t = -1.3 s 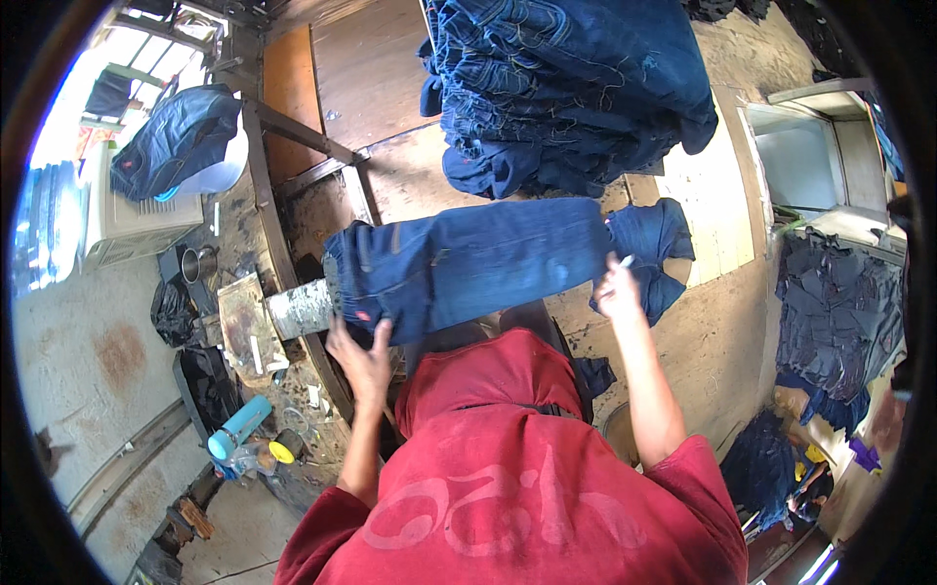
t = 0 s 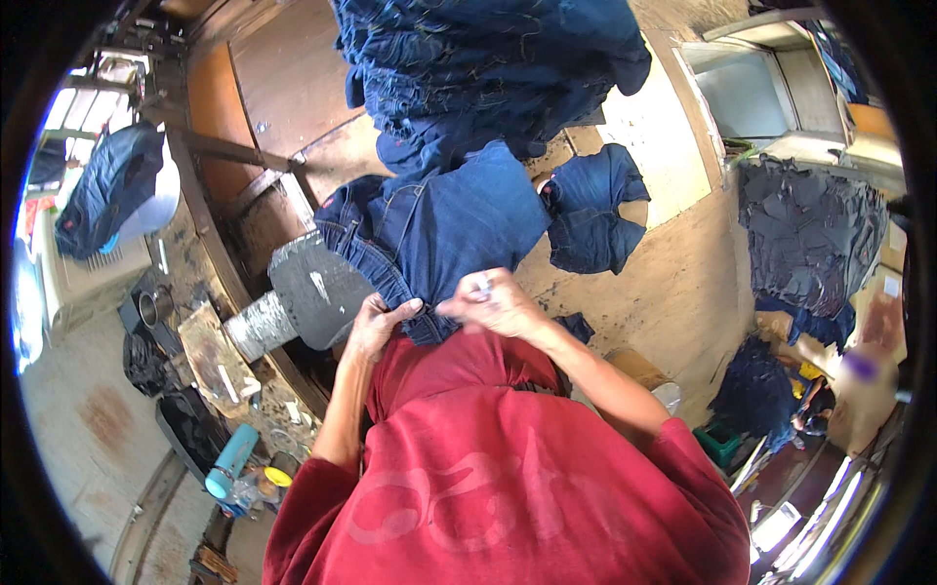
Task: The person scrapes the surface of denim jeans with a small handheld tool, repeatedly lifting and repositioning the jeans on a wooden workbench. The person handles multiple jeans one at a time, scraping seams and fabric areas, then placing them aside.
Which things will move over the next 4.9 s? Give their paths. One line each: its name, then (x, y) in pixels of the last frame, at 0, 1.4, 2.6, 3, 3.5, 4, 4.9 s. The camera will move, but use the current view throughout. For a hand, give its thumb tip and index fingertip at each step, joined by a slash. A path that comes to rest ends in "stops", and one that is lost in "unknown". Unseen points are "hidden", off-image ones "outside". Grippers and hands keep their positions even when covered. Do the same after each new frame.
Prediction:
small handheld scraping blade: (482, 291) (378, 235) (396, 267) (398, 263) (399, 256) (395, 256) (432, 236)
blue denim jeans: (439, 234) (401, 234) (413, 240) (416, 238) (415, 238) (416, 238) (395, 240)
left hand: (417, 307)/(414, 296) (411, 160)/(394, 170) (406, 158)/(397, 168) (407, 159)/(396, 170) (406, 157)/(395, 171) (409, 161)/(390, 178) (366, 278)/(360, 270)
right hand: (439, 311)/(466, 315) (382, 245)/(383, 246) (399, 267)/(397, 270) (401, 266)/(401, 269) (404, 262)/(402, 267) (398, 259)/(400, 266) (432, 234)/(438, 229)

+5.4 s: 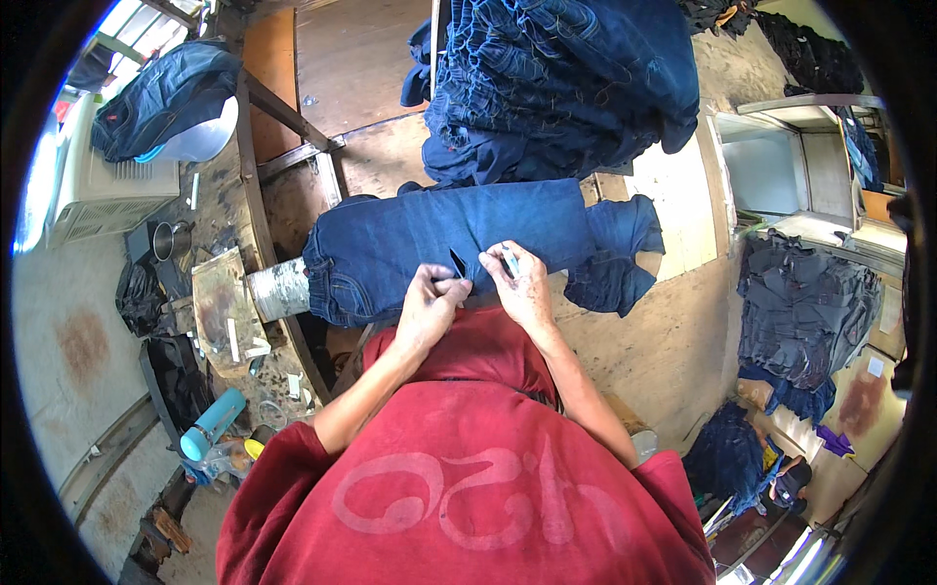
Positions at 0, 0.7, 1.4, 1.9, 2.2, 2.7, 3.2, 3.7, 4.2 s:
small handheld scraping blade: (509, 260) (504, 269) (501, 273) (509, 278) (490, 281) (480, 293) (482, 274) (564, 277) hidden
blue denim jeans: (451, 237) (448, 236) (448, 235) (450, 230) (453, 230) (452, 230) (450, 230) (436, 241) (577, 245)
left hand: (468, 280)/(457, 272) (462, 282)/(463, 291) (456, 287)/(458, 297) (432, 318)/(442, 252) (425, 324)/(445, 254) (422, 326)/(446, 254) (425, 326)/(450, 258) (317, 181)/(322, 178) (543, 197)/(527, 173)
right hand: (484, 255)/(489, 260) (479, 266)/(486, 265) (479, 268)/(486, 266) (507, 280)/(509, 278) (483, 283)/(495, 290) (478, 294)/(490, 296) (485, 267)/(492, 268) (590, 240)/(560, 248) (686, 297)/(678, 296)

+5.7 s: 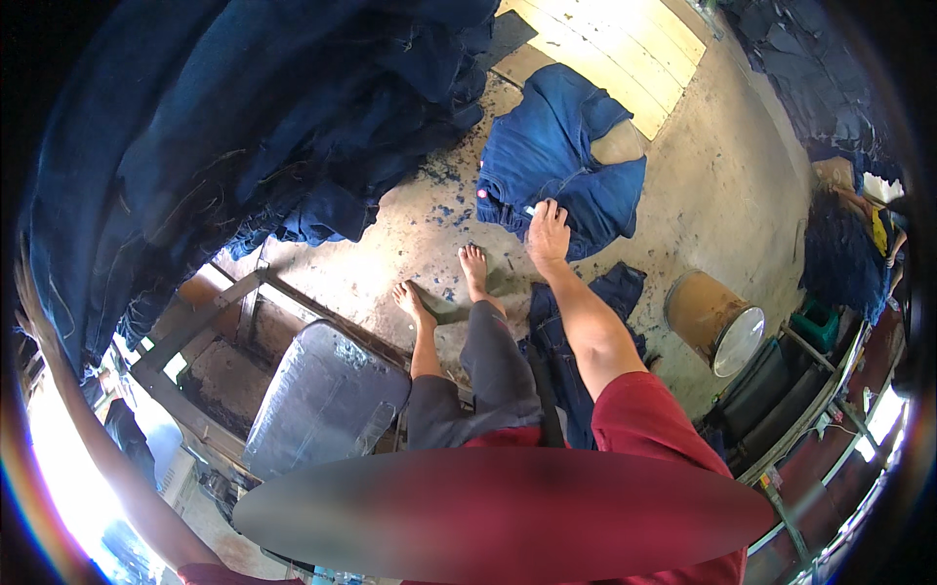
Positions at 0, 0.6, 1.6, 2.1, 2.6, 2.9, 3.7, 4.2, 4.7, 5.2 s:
small handheld scraping blade: (533, 211) (743, 121) hidden hidden (708, 104) (444, 545) (512, 215) (353, 422) (308, 372) (332, 399)
blue denim jeans: (553, 161) (655, 195) (327, 381) (323, 423) (347, 369) (320, 418) (313, 426) (331, 410) (312, 419) (315, 415)
right hand: (536, 221)/(543, 207) (682, 141)/(702, 114) (466, 306)/(470, 302) (569, 189)/(517, 173) (640, 66)/(652, 88) (251, 371)/(300, 342) (160, 311)/(443, 149) (352, 427)/(345, 411) (317, 383)/(308, 375) (340, 406)/(329, 399)

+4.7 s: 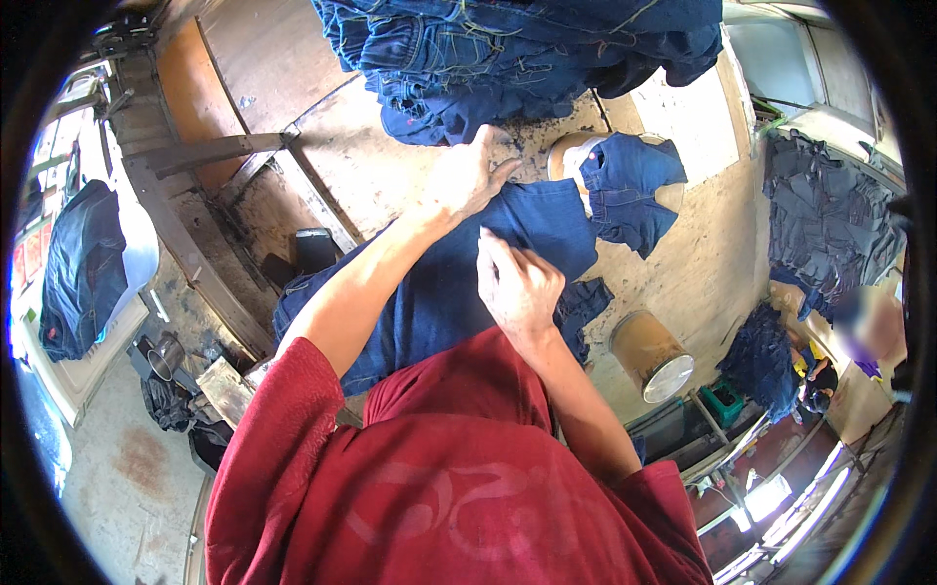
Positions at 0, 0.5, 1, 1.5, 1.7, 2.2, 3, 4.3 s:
small handheld scraping blade: (485, 234) (498, 269) (500, 278) (499, 265) (495, 244) (498, 251) (626, 193) (392, 285)
blue denim jeans: (447, 285) (454, 284) (456, 282) (456, 280) (455, 281) (456, 285) (458, 260) (437, 271)
left hand: (517, 162)/(496, 141) (511, 163)/(500, 133) (511, 162)/(500, 134) (506, 162)/(497, 135) (508, 162)/(498, 135) (509, 161)/(498, 138) (411, 333)/(393, 295) (392, 259)/(373, 243)
right hand: (487, 248)/(485, 236) (500, 279)/(500, 267) (498, 276)/(500, 273) (501, 265)/(501, 263) (498, 256)/(498, 253) (501, 256)/(503, 259) (606, 178)/(603, 196) (392, 293)/(395, 295)

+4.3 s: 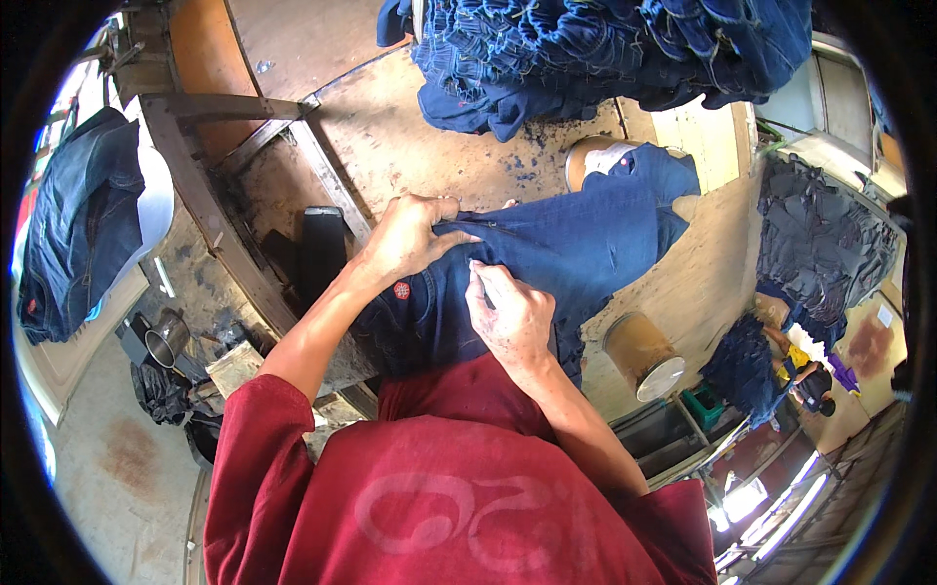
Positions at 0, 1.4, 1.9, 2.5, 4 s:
small handheld scraping blade: (474, 266) (483, 265) (485, 259) (485, 271) (495, 273)
left hand: (471, 240)/(451, 221) (470, 233)/(464, 216) stops
right hand: (473, 275)/(477, 278) (481, 270)/(485, 267) (486, 269)/(491, 269) (488, 286)/(489, 285) (495, 282)/(497, 285)

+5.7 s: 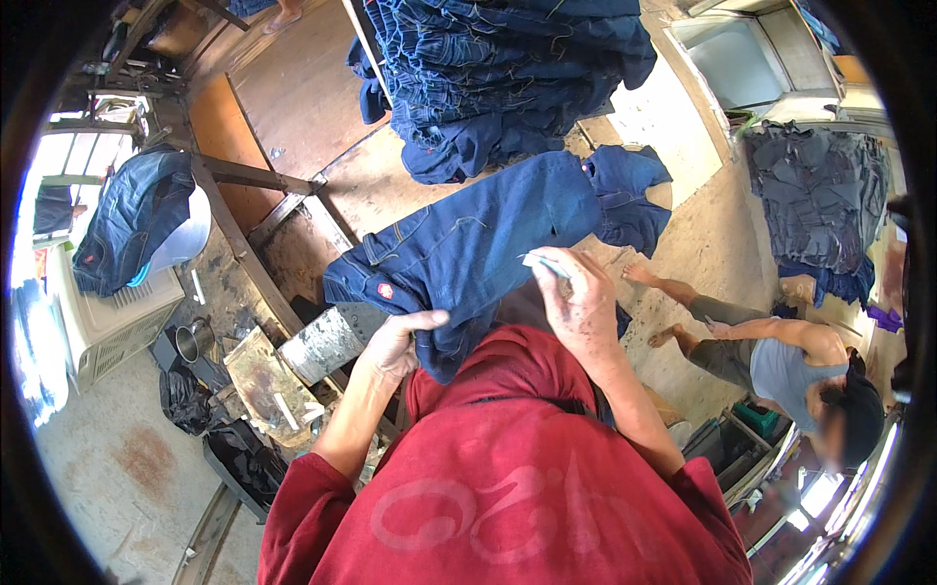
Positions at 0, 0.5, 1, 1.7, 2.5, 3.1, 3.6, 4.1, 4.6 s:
small handheld scraping blade: (548, 265) (480, 312) (475, 319) (455, 307) (452, 304) (467, 293) (454, 293) (443, 289) (552, 218)
blue denim jeans: (476, 246) (468, 253) (467, 254) (459, 252) (456, 247) (460, 249) (458, 250) (455, 246) (474, 236)
left hand: (435, 312)/(444, 288) (435, 346)/(439, 312) (436, 346)/(440, 310) (436, 343)/(435, 307) (435, 343)/(431, 297) (430, 338)/(427, 300) (431, 341)/(427, 300) (429, 336)/(424, 296) (505, 247)/(491, 236)
right hand: (538, 268)/(534, 262) (475, 314)/(483, 311) (477, 316)/(485, 314) (460, 303)/(470, 303) (459, 305)/(456, 294) (473, 298)/(469, 284) (464, 297)/(458, 285) (456, 286)/(456, 275) (540, 224)/(553, 209)

